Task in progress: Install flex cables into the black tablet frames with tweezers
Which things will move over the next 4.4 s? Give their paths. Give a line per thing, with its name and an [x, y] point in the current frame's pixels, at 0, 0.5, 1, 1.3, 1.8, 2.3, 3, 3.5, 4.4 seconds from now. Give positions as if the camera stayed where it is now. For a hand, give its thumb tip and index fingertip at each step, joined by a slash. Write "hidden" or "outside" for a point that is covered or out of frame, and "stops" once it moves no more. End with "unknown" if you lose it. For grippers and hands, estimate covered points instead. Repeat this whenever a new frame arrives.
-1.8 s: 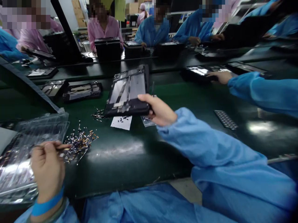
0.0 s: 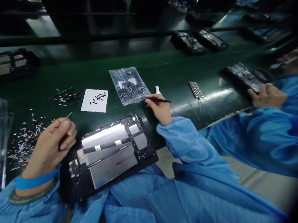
black tweezers: [157, 100] [158, 98] [120, 115] [110, 118] [106, 122] [107, 123] [118, 115] [120, 113] [105, 150]
thin flex cable: [67, 118] [80, 126] [93, 134] [87, 132] [91, 136] [92, 135] [63, 128] [71, 128] [84, 128]
left hand: [74, 121]/[70, 129] [67, 125]/[70, 126] [99, 133]/[107, 126] [92, 140]/[102, 138] [94, 141]/[103, 141] [95, 140]/[102, 144] [71, 132]/[82, 133] [80, 138]/[85, 142] [88, 138]/[98, 135]
right hand: [146, 100]/[148, 98] [145, 98]/[148, 98] [104, 124]/[108, 123] [97, 123]/[103, 124] [97, 123]/[102, 128] [97, 124]/[102, 128] [101, 122]/[110, 120] [106, 118]/[110, 122] [103, 135]/[99, 136]

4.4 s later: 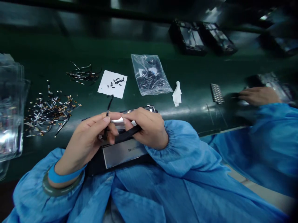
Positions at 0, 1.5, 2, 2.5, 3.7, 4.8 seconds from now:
black tweezers: [128, 133] [134, 122] [125, 128] [125, 129] [133, 130] [170, 124]
black tablet frame: [123, 141] [121, 140] [121, 140] [122, 140] [123, 139] [42, 81]
right hand: [127, 118]/[122, 119] [136, 114]/[128, 113] [132, 119]/[127, 116] [132, 120]/[127, 117] [142, 121]/[135, 116] [164, 126]/[152, 117]

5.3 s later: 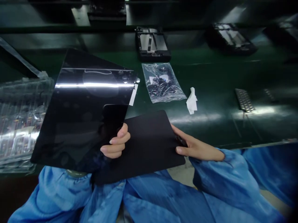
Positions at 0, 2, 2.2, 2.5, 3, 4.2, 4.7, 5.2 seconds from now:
black tweezers: [181, 141] hidden [113, 31] [132, 82] [133, 114] [159, 97] hidden hidden
black tablet frame: [84, 111] hidden [44, 33] stops
black tablet frame: [231, 39] [231, 39] [231, 39] [231, 39] [231, 39] [231, 39] [205, 7] outside
thin flex cable: hidden hidden hidden hidden outside hidden hidden [76, 128]
left hand: [118, 133]/[118, 137] outside outside outside outside unknown

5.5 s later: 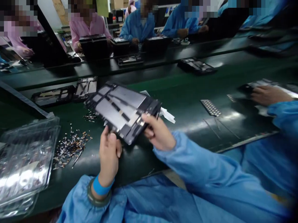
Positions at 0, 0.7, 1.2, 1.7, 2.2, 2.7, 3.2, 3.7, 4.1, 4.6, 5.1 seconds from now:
black tweezers: hidden [181, 121] [165, 117] [161, 115] [161, 115] [160, 115] [165, 117] [141, 125] [135, 129] stops
black tablet frame: [122, 111] [130, 164] [132, 166] stops
thin flex cable: [86, 146] [103, 133] [127, 121] [144, 112] [142, 112] [143, 111] [137, 111] [117, 126] [113, 128] [98, 128] [99, 129]
left hand: [112, 132]/[113, 130] [111, 147]/[112, 140] [147, 120]/[142, 118] [145, 115]/[140, 117] [145, 116]/[139, 117] [145, 116]/[140, 117] [143, 114]/[143, 121] [125, 130]/[130, 138] [120, 134]/[125, 138] [105, 133]/[109, 137] [107, 135]/[110, 138]
right hand: [141, 114]/[145, 119] [178, 113]/[168, 120] [155, 116]/[157, 116] [152, 115]/[154, 115] [153, 115]/[154, 115] [152, 115]/[153, 115] [156, 116]/[157, 118] [136, 122]/[137, 128] [132, 122]/[132, 129] [124, 130]/[129, 131] [126, 131]/[129, 132]

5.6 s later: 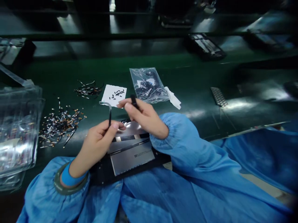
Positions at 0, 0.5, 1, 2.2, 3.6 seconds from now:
black tweezers: [134, 102] [116, 142] [168, 103] [131, 138] [142, 137]
thin flex cable: [110, 113] [111, 124] hidden hidden hidden
left hand: [118, 123]/[123, 129] [107, 123]/[108, 122] [57, 134]/[57, 132] [120, 132]/[121, 129] [117, 132]/[129, 126]
right hand: [123, 107]/[120, 108] [114, 129]/[115, 132] [148, 96]/[149, 100] [134, 128]/[128, 124] [147, 126]/[141, 122]

